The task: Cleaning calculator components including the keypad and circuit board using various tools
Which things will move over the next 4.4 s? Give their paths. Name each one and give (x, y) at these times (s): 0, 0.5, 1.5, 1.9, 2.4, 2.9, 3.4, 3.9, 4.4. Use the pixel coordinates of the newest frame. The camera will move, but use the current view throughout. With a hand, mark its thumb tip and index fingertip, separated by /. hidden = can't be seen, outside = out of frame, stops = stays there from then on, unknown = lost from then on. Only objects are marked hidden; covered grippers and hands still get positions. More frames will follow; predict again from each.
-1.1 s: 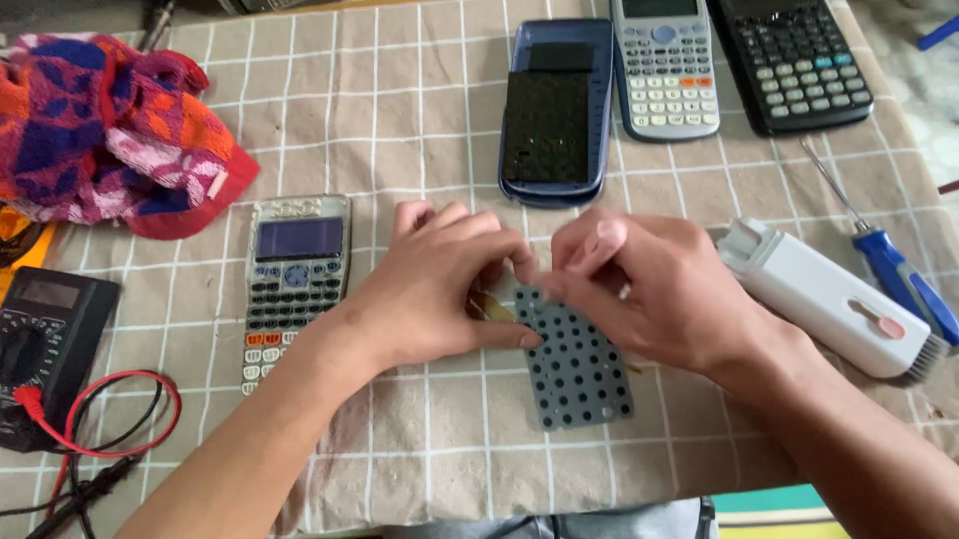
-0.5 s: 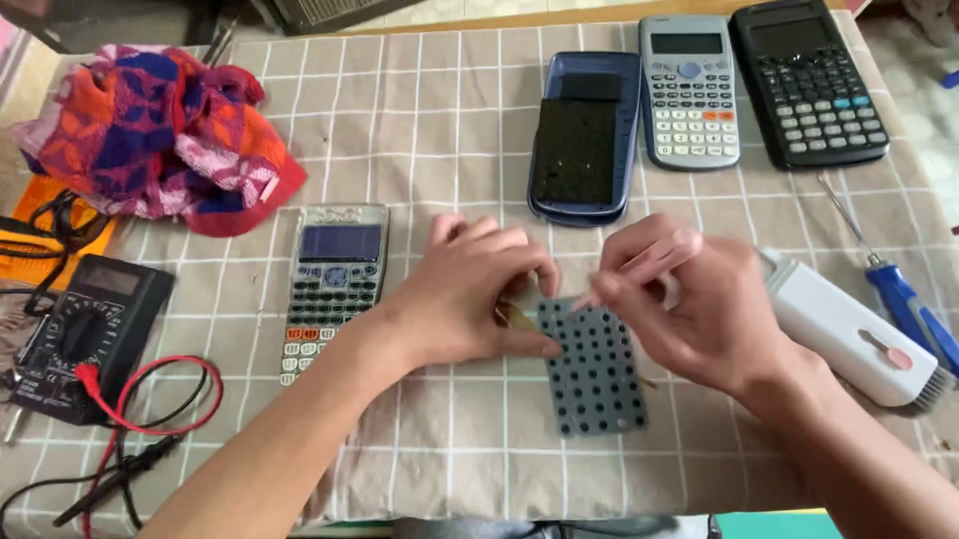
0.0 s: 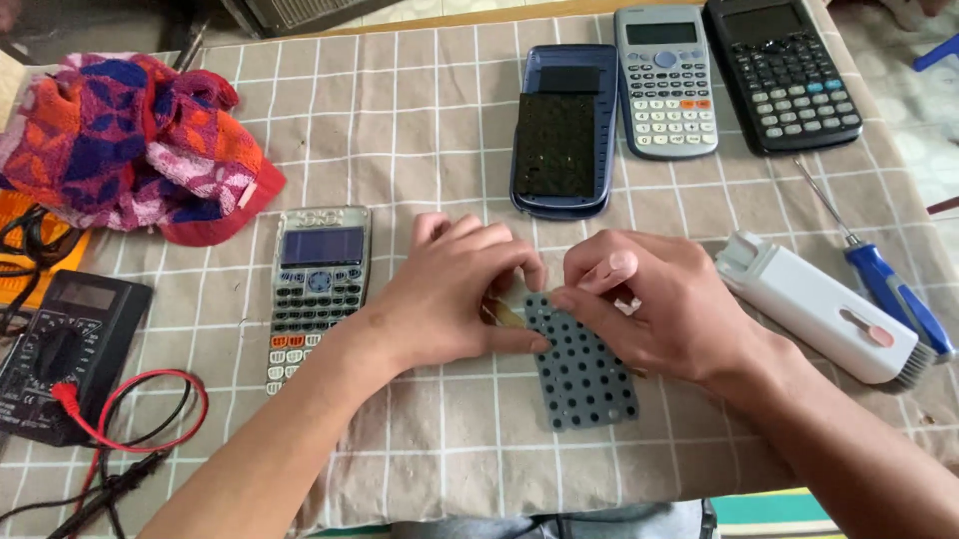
right hand: (557, 298)/(585, 290) (556, 308)/(577, 301) (569, 311)/(586, 286) (562, 308)/(584, 287) (565, 316)/(583, 296) (562, 325)/(587, 302) (568, 297)/(585, 294) (572, 295)/(586, 294) (562, 307)/(583, 301)

